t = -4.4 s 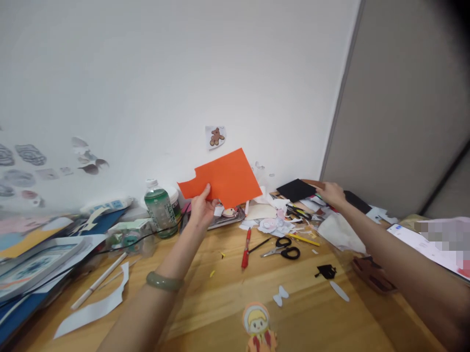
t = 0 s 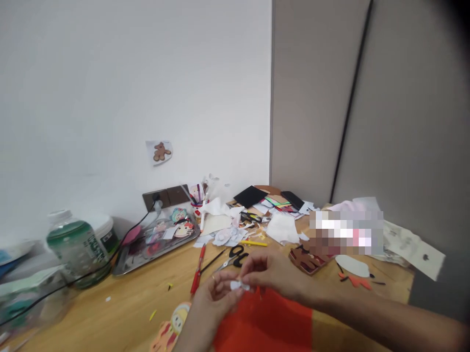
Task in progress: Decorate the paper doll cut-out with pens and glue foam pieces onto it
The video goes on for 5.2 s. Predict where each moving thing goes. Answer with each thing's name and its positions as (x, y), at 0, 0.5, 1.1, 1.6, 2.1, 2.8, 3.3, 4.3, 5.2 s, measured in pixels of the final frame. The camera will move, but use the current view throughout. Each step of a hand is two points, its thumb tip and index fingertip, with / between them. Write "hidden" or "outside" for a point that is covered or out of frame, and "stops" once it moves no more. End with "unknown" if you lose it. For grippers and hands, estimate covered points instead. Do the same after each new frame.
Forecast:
orange foam sheet: (268, 323) (268, 323) (268, 323) (268, 323) (268, 323) (268, 323) (271, 334) (255, 189) (261, 199)
white paper bow template: (239, 286) (216, 281) (193, 277) (173, 282) hidden hidden hidden (159, 255) (154, 244)
large pink foam sheet: hidden hidden (258, 186) (184, 235) (172, 280) (171, 285) (165, 259) (184, 236) (184, 236)
small pink foam piece: hidden hidden hidden hidden hidden hidden (176, 289) (176, 289) (169, 270)
black foam square: (250, 197) (250, 197) (247, 192) (226, 217) stops
right hand: (243, 282)/(241, 283) (272, 200)/(275, 199) (267, 181)/(268, 183) (199, 265)/(198, 266) (189, 312)/(190, 313) (190, 306)/(190, 311) (247, 302)/(234, 279) (258, 185)/(258, 190) (171, 286)/(173, 285)

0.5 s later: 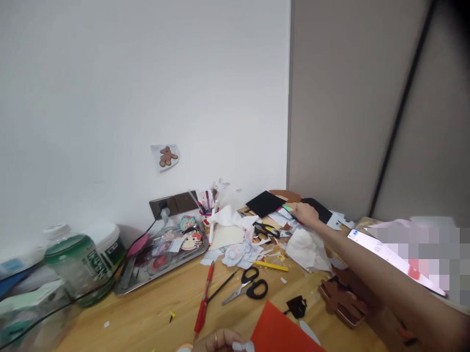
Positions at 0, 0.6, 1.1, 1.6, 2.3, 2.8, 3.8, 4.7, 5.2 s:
orange foam sheet: (281, 332) (281, 332) (281, 332) (281, 332) (281, 332) outside (272, 195) (278, 208) (278, 208)
white paper bow template: (223, 337) (194, 321) (171, 323) hidden hidden hidden (158, 282) (153, 266) (140, 255)
large pink foam sheet: hidden (275, 194) (183, 268) (165, 335) (164, 339) (154, 310) (181, 275) stops
small pink foam piece: hidden hidden hidden hidden hidden (177, 326) (177, 326) (170, 299) (167, 287)
black foam square: (265, 203) (261, 199) (237, 230) stops
right hand: (291, 209)/(295, 208) (286, 188)/(287, 191) (203, 306)/(201, 304) outside outside outside/(247, 321) (275, 195)/(275, 199) (171, 320)/(174, 317) (177, 274)/(169, 268)

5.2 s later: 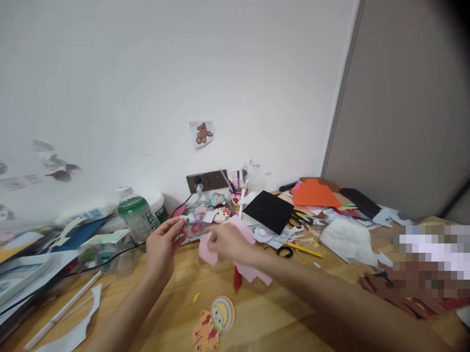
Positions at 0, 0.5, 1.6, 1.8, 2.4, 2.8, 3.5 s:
white paper bow template: (188, 219) (233, 236) (295, 216) (315, 226) outside outside outside
large pink foam sheet: (244, 240) (244, 240) (247, 229) outside outside outside outside
left hand: (188, 221)/(183, 218) (232, 236)/(228, 235) (254, 209)/(257, 209) (285, 295)/(293, 291) outside outside outside
right hand: (216, 240)/(209, 234) (291, 189)/(291, 192) (300, 218)/(300, 223) (322, 229)/(318, 229) outside outside outside

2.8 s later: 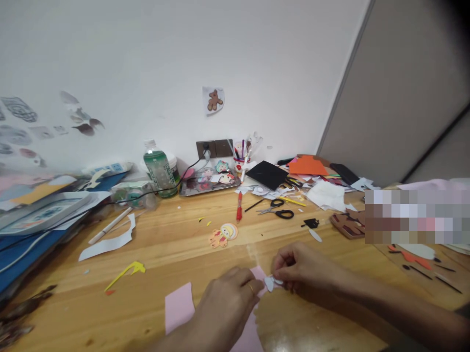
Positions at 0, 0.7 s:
left hand: (256, 293)/(265, 292) (265, 285)/(257, 295)

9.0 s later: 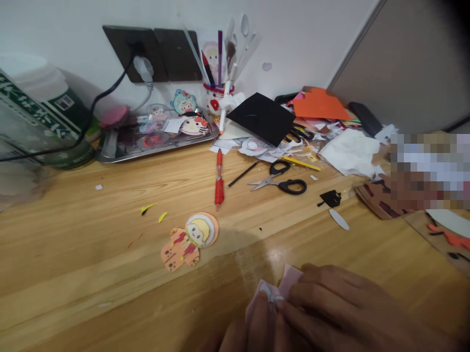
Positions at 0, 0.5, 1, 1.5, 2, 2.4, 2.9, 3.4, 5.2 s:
white paper bow template: (270, 297) (268, 292) (272, 300) (275, 307) outside hidden hidden hidden (330, 292)
large pink foam sheet: (275, 298) (273, 310) (274, 341) outside outside hidden hidden hidden (376, 253)
black-handled scissors: (281, 180) (281, 180) (281, 180) (274, 181) (281, 190) (315, 223) hidden hidden (462, 343)
right hand: (304, 322)/(281, 322) (316, 328)/(276, 309) (312, 203)/(287, 197) (298, 183)/(282, 180) (297, 182)/(286, 183) (335, 154)/(319, 151) unknown

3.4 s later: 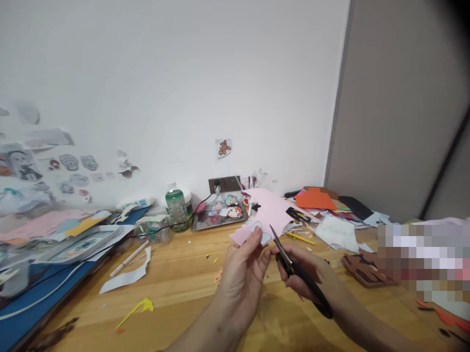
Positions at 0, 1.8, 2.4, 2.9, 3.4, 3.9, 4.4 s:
white paper bow template: (261, 235) (275, 275) (280, 286) (280, 287) (281, 293) stops
large pink foam sheet: (264, 215) (288, 260) stops
black-handled scissors: (297, 271) (325, 302) (311, 312) (314, 315) (319, 318) (325, 321) (329, 326)
left hand: (261, 230)/(260, 224) (278, 271)/(275, 270) (282, 277)/(282, 271) (283, 275)/(283, 273) (287, 278)/(291, 277) (289, 279)/(288, 279) (291, 280)/(280, 283)
right hand: (278, 276)/(275, 267) (306, 303)/(301, 303) (293, 322)/(288, 309) (300, 328)/(291, 316) (309, 332)/(289, 311) (313, 340)/(298, 315) (312, 343)/(296, 313)

